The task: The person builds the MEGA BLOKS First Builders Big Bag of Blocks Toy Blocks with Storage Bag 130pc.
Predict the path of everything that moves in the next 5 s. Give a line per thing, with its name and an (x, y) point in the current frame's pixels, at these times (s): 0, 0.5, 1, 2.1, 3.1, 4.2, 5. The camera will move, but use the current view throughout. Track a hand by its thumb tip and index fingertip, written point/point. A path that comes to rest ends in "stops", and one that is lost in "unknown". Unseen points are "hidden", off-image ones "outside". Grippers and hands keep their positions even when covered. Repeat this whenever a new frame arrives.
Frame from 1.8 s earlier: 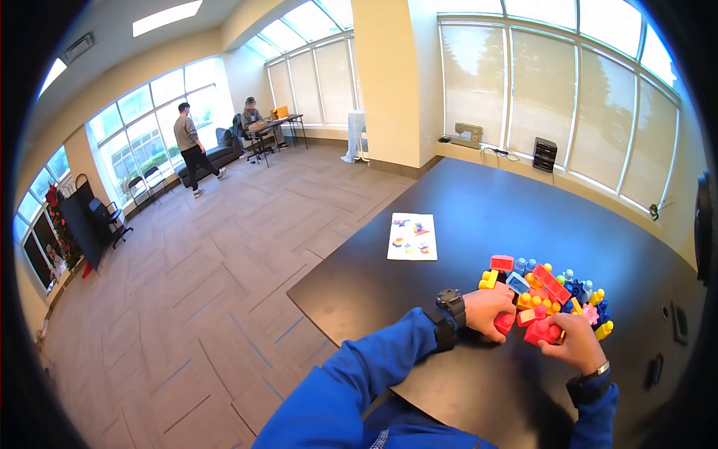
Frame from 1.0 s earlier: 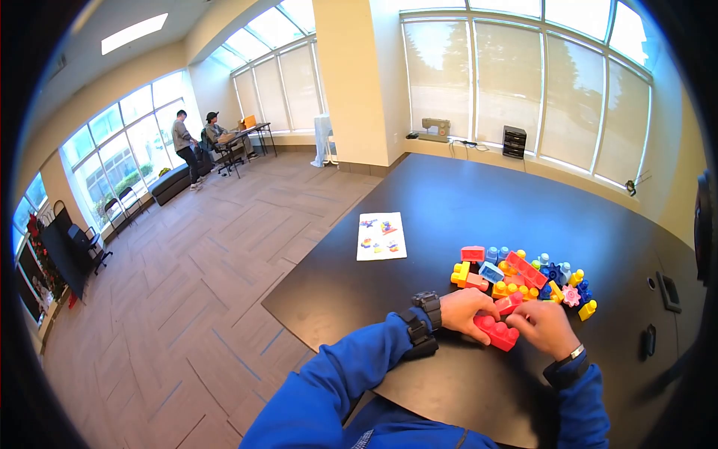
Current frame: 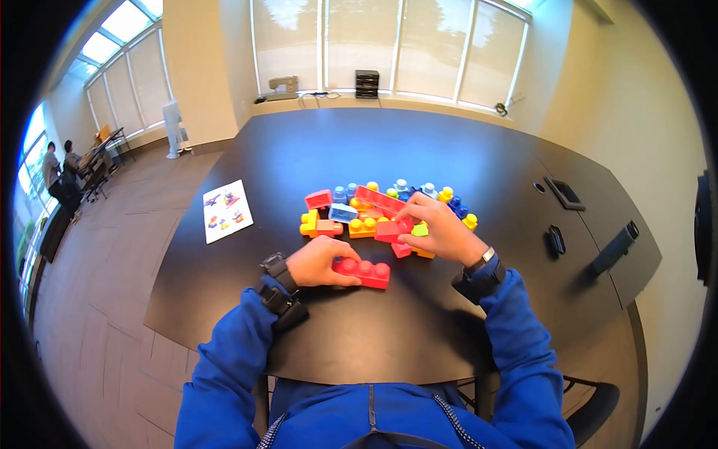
red sloped block: (344, 267) (345, 267) (343, 268) (343, 286) (348, 270) (344, 281) (341, 280)
red sloped block: (402, 249) (413, 280) (402, 274) (400, 281) (399, 272) (407, 277) (407, 277)
long pink four-stud block: (379, 201) (379, 201) (379, 201) (379, 201) (379, 201) (381, 199) (376, 249)
small pink one-stud block: (392, 230) (400, 243) (400, 245) (400, 245) (400, 245) (400, 245) hidden
left hand: (357, 281)/(355, 261) (358, 281)/(357, 261) (357, 281)/(354, 262) (358, 300)/(355, 279) (363, 288)/(363, 262) (362, 265)/(353, 248) (352, 258)/(353, 237)
right hand: (403, 237)/(402, 218) (398, 270)/(408, 258) (409, 281)/(410, 259) (398, 284)/(404, 270) (395, 283)/(395, 265) (390, 201)/(404, 193) (396, 260)/(403, 242)

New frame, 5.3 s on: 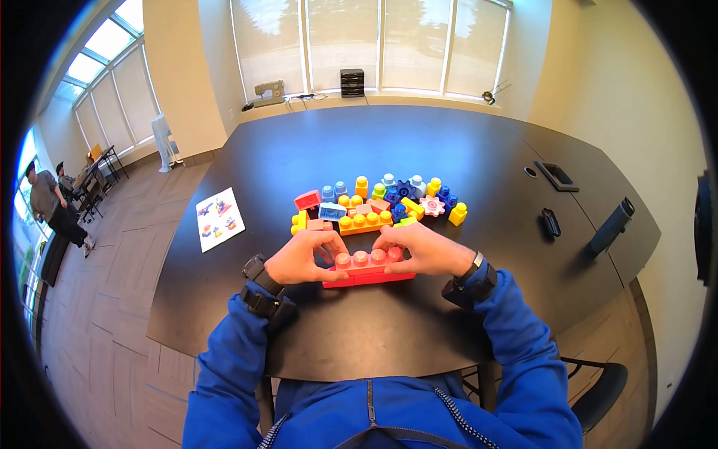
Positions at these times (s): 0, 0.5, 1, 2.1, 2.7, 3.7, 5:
red sloped block: (334, 281) (335, 283) (334, 311) stops
red two-stud block: (368, 278) (368, 283) (371, 316) stops
red sloped block: (401, 275) (398, 279) (407, 314) stops
long pink four-stud block: (369, 263) (362, 268) (371, 302) stops
long yellow four-stud block: (365, 222) (365, 222) (364, 223) (362, 253) (362, 253) (362, 253) (368, 253)
small pink one-stud block: (319, 226) (319, 226) (319, 226) (319, 226) (319, 226) (337, 239) (339, 244)
small pink one-stud block: (360, 210) (360, 210) (360, 210) (360, 210) (360, 210) (369, 219) (354, 243)
small pink one-stud block: hidden hidden (392, 246) (417, 229) stops
left hand: (345, 273)/(344, 255) (345, 280)/(341, 261) (345, 237)/(350, 212) (314, 216)/(315, 205) (312, 229)/(308, 212) (336, 248)/(335, 226) (344, 258)/(344, 227)
right hand: (388, 267)/(381, 249) (389, 276)/(383, 258) (393, 251)/(387, 241) (424, 199)/(416, 197) (421, 204)/(421, 203) (370, 224)/(366, 209) (383, 197)/(387, 192)

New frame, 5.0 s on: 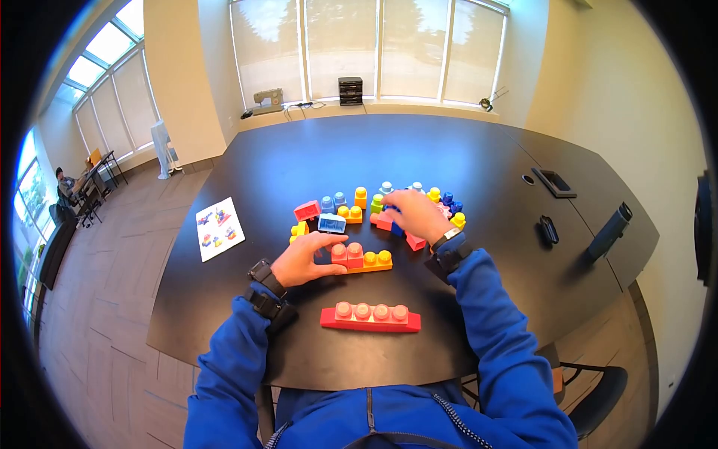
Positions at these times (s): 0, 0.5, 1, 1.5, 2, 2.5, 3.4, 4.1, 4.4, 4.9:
red sloped block: (334, 321) (334, 321) (334, 321) (334, 321) (334, 321) (334, 321) (332, 322) (339, 290) stops
red two-stud block: (370, 326) (370, 326) (370, 326) (370, 326) (370, 326) (370, 326) (369, 326) (363, 290) stops
red sloped block: (407, 323) (407, 323) (407, 323) (407, 323) (407, 323) (407, 323) (407, 324) (395, 289) (393, 284) (394, 281)
long pink four-stud block: (371, 312) (371, 312) (371, 312) (371, 312) (371, 312) (371, 312) (369, 313) (361, 275) (359, 271) (360, 269)
small pink one-stud block: (383, 221) (377, 229) (368, 243) (370, 254) (370, 256) (366, 254) (368, 258) (377, 259) (372, 255) (371, 253)
small pink one-stud block: (415, 241) (415, 241) (415, 241) (415, 239) (416, 237) (381, 253) (384, 260) (392, 262) (387, 258) (388, 254)
left hand: (344, 269)/(344, 238) (345, 267)/(344, 245) (344, 268)/(344, 246) (346, 268)/(343, 246) (344, 271)/(339, 251) (342, 270)/(338, 252) (345, 320)/(351, 227) (352, 293)/(349, 258) (350, 289)/(344, 255) (349, 286)/(343, 253)
right hand: (383, 208)/(386, 203) (381, 224)/(381, 223) (372, 245)/(369, 233) (374, 254)/(373, 239) (415, 236)/(412, 218) (385, 261)/(382, 243) (389, 319)/(363, 233) (381, 289)/(377, 255) (379, 284)/(371, 251) (418, 218)/(405, 198)

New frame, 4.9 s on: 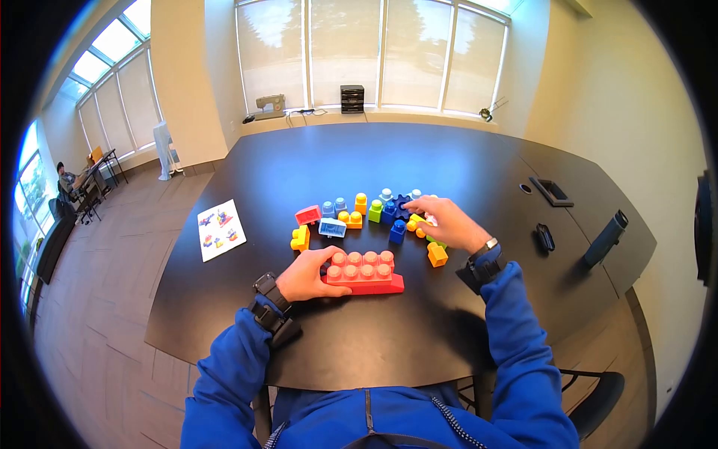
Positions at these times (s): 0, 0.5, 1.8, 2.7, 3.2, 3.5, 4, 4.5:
long pink four-stud block: (359, 273) (359, 273) (364, 274) (365, 275) (338, 275) (336, 274) (336, 274) (361, 278)
yellow two-stud block: (416, 224) (417, 224) (353, 263) stops
yellow two-stud block: (350, 220) (350, 220) (350, 219) (374, 246) (368, 264) stops
right hand: (416, 224)/(405, 204) (420, 224)/(409, 211) (359, 216)/(344, 210) (379, 259)/(363, 226) (362, 290)/(363, 252) (354, 284)/(365, 253) (354, 283)/(363, 253) (375, 266)/(370, 231)

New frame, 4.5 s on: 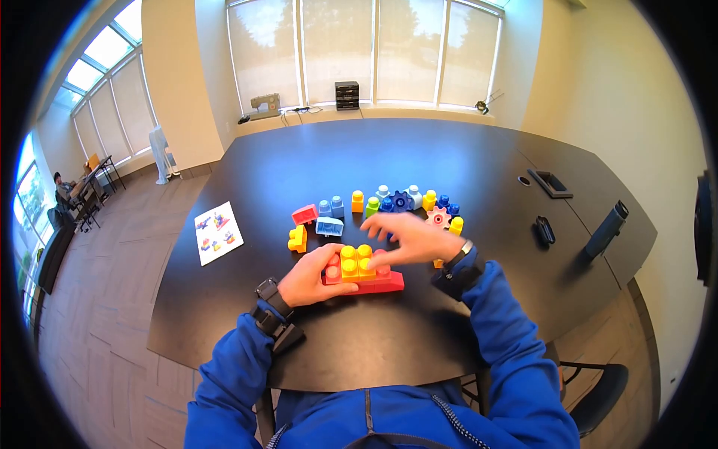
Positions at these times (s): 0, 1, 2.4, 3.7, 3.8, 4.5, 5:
yellow two-stud block: (297, 238) (298, 238) hidden hidden hidden (302, 235) (347, 237)
small yellow one-stud block: (357, 201) (357, 201) hidden (334, 251) stops
small yellow one-stud block: (439, 263) (439, 263) (439, 263) (385, 245) (383, 249) stops
left hand: (356, 287)/(348, 251) (298, 239)/(290, 227) (327, 249)/(345, 232) (336, 253)/(334, 243) (336, 254)/(334, 242) (301, 243)/(291, 231) (339, 248)/(337, 226)
right hand: (373, 265)/(367, 229) (381, 207)/(375, 199) (435, 184)/(426, 176) (386, 255)/(390, 238) (381, 257)/(386, 241) (385, 232)/(383, 219) (361, 237)/(354, 223)

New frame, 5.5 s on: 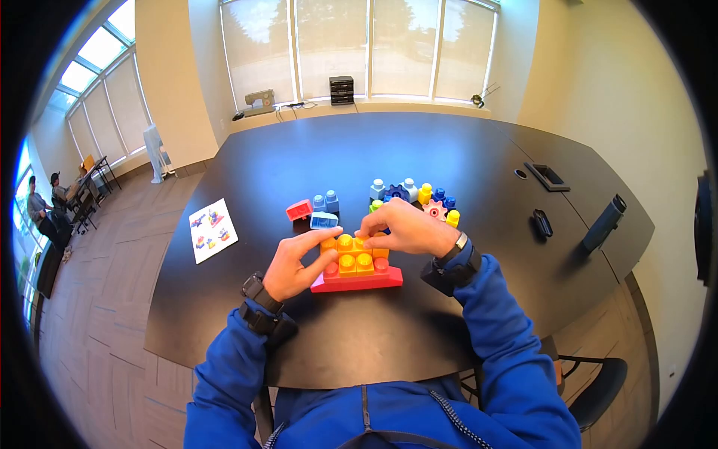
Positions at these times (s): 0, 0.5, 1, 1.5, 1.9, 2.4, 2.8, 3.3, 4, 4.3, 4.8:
lime green block: (442, 234) (442, 234) (442, 234) (442, 234) (442, 234) (442, 234) (442, 234) (442, 234) (419, 240) (418, 246) (422, 246)
left hand: (334, 252)/(338, 227) (348, 278)/(350, 231) (346, 277)/(347, 222) (339, 283)/(333, 238) (339, 284)/(333, 240) (331, 286)/(328, 251) (332, 287)/(331, 251) (333, 286)/(330, 252) (323, 295)/(325, 250) (306, 253)/(321, 229) (375, 196)/(389, 178)
right hand: (367, 242)/(364, 235) (374, 228)/(367, 219) (435, 184)/(429, 177) (437, 187)/(431, 179) (435, 190)/(429, 181) (438, 194)/(433, 185) (443, 192)/(437, 175) (447, 196)/(447, 184) (420, 246)/(422, 229) (408, 241)/(414, 229) (417, 191)/(423, 182)

